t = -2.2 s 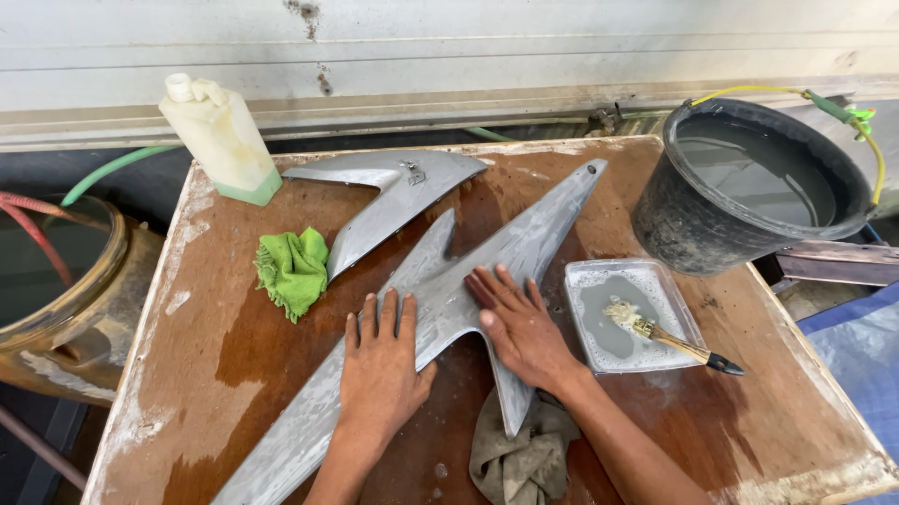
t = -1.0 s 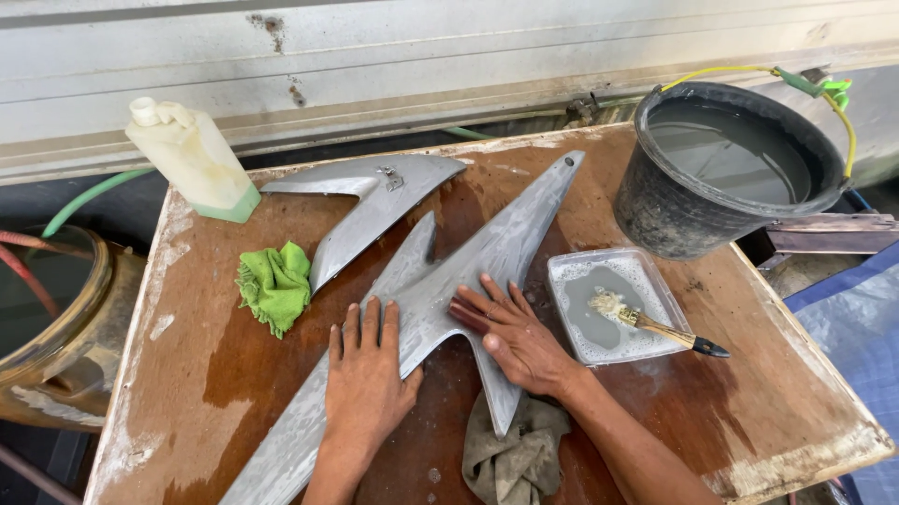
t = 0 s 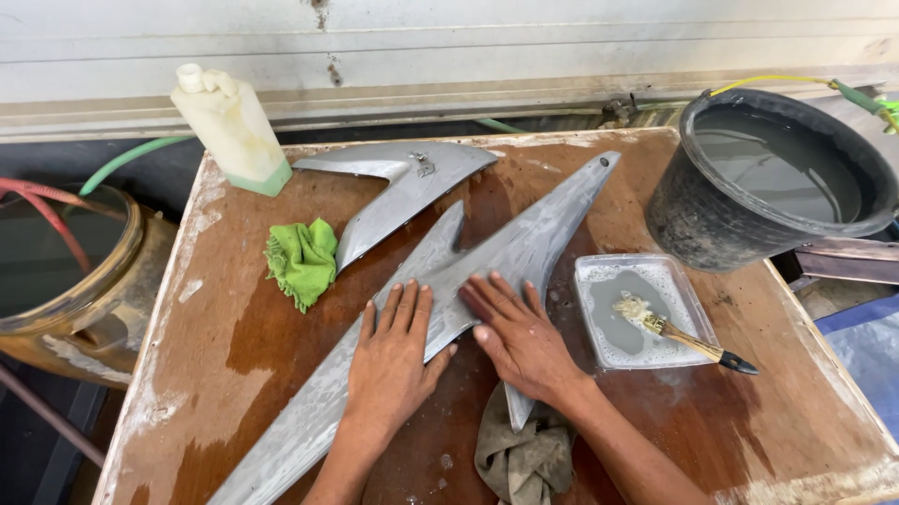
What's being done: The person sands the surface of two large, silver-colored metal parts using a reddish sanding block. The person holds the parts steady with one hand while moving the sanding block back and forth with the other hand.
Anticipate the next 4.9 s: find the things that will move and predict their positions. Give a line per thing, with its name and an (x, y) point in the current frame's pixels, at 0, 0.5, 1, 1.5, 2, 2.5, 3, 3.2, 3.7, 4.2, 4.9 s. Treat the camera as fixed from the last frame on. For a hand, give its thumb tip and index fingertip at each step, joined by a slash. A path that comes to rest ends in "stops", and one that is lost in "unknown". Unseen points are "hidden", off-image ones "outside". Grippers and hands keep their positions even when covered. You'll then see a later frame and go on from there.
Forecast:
reddish sanding block: (475, 302) (466, 306) (452, 319) (474, 291) (469, 303) (490, 293) (499, 304) (502, 315) (513, 315) (512, 317) (506, 316)
left hand: (451, 348)/(421, 290) (443, 354)/(415, 290) (440, 358)/(415, 290) (442, 354)/(416, 291) (439, 354)/(416, 291) (443, 350)/(416, 290) (457, 346)/(432, 290) (459, 348)/(430, 289) (464, 330)/(460, 289) stops
right hand: (476, 330)/(465, 291) (464, 338)/(457, 294) (449, 350)/(443, 307) (473, 318)/(468, 280) (477, 330)/(459, 293) (501, 317)/(482, 282) (509, 331)/(486, 291) (515, 343)/(489, 306) (518, 345)/(500, 305) (518, 344)/(498, 306) (509, 347)/(493, 305)

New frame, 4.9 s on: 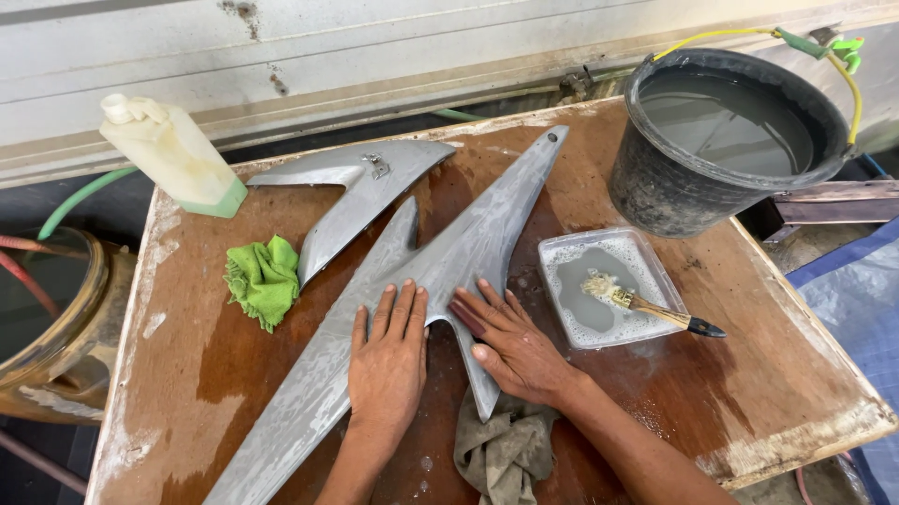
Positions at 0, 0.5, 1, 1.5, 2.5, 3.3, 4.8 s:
reddish sanding block: (468, 314) (470, 315) (464, 325) (463, 304) (449, 316) (465, 357) (510, 323)
gray-brown rag: (503, 446) (503, 446) (503, 446) (503, 446) (503, 446) (518, 476) (558, 489)
left hand: (422, 333)/(418, 291) (423, 333)/(416, 291) (421, 335)/(417, 293) (423, 334)/(417, 294) (433, 346)/(419, 303) (493, 448)/(479, 407) (512, 435)/(521, 418)
right hand: (474, 346)/(455, 304) (479, 341)/(459, 306) (472, 354)/(453, 314) (468, 334)/(455, 295) (458, 346)/(444, 305) (478, 391)/(454, 343) (523, 365)/(494, 312)

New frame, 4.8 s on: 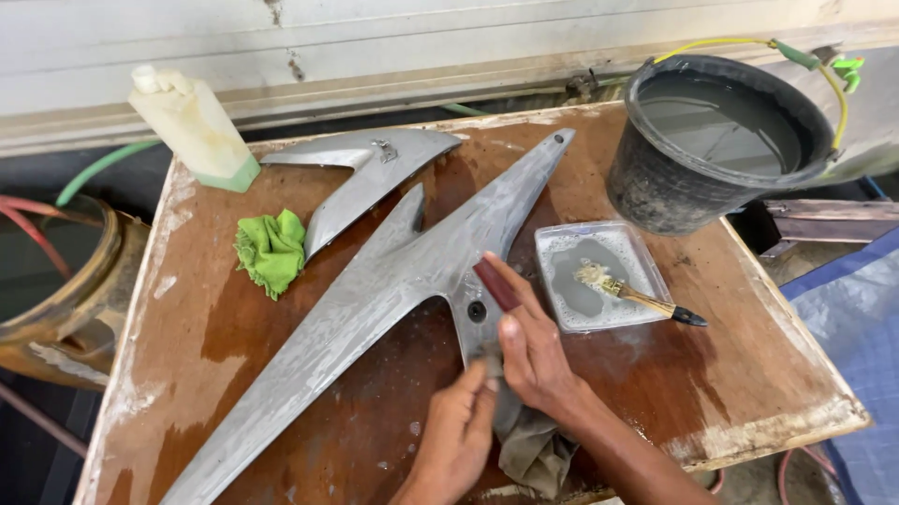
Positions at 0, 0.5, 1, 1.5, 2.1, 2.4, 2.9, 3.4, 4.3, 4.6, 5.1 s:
reddish sanding block: (496, 283) (505, 180) (494, 273) (517, 195) (486, 248) (468, 178) (442, 243) (412, 178) (398, 260) (399, 263) (416, 246)
gray-brown rag: (531, 442) (550, 484) (546, 438) (557, 455) (521, 417) stops
long pronged silver panel: (413, 272) (413, 272) (413, 272) (413, 272) (413, 272) (414, 270) (403, 272) (400, 268) (378, 280) stops
left hand: (493, 393)/(502, 379) (546, 418)/(562, 386) (505, 377)/(516, 351) (538, 392)/(542, 359) (448, 359)/(447, 331) (451, 344)/(451, 327) (408, 309)/(373, 262) (390, 296)/(346, 268) (360, 287)/(329, 265) (356, 286)/(327, 266) (351, 286)/(328, 267)
right hand: (505, 319)/(483, 275) (517, 220)/(491, 169) (509, 303)/(471, 268) (524, 222)/(498, 189) (484, 271)/(475, 237) (465, 206)/(463, 165) (441, 266)/(429, 233) (418, 196)/(401, 192) (399, 280)/(395, 255) (398, 285)/(396, 268) (413, 264)/(415, 240)

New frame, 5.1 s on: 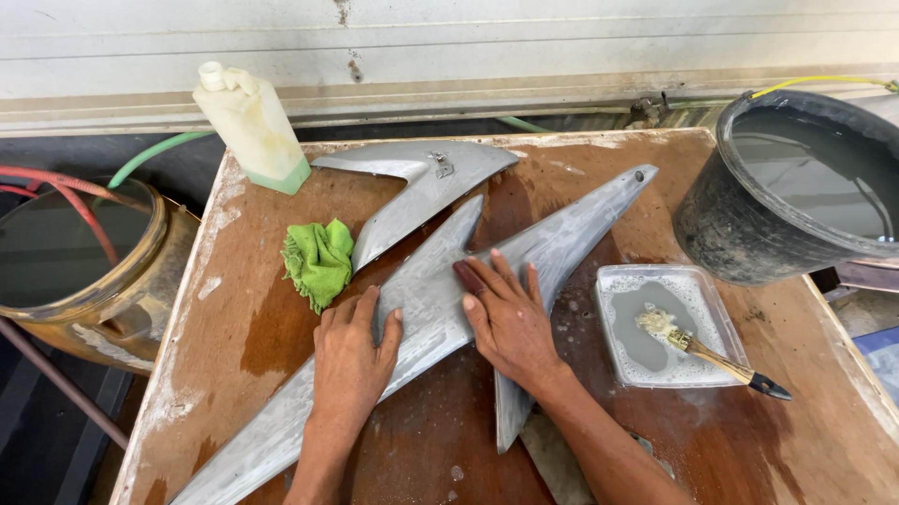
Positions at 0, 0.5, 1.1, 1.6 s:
right hand: (466, 299)/(467, 270) (478, 292)/(467, 269) (486, 287)/(475, 266) (470, 302)/(458, 278)

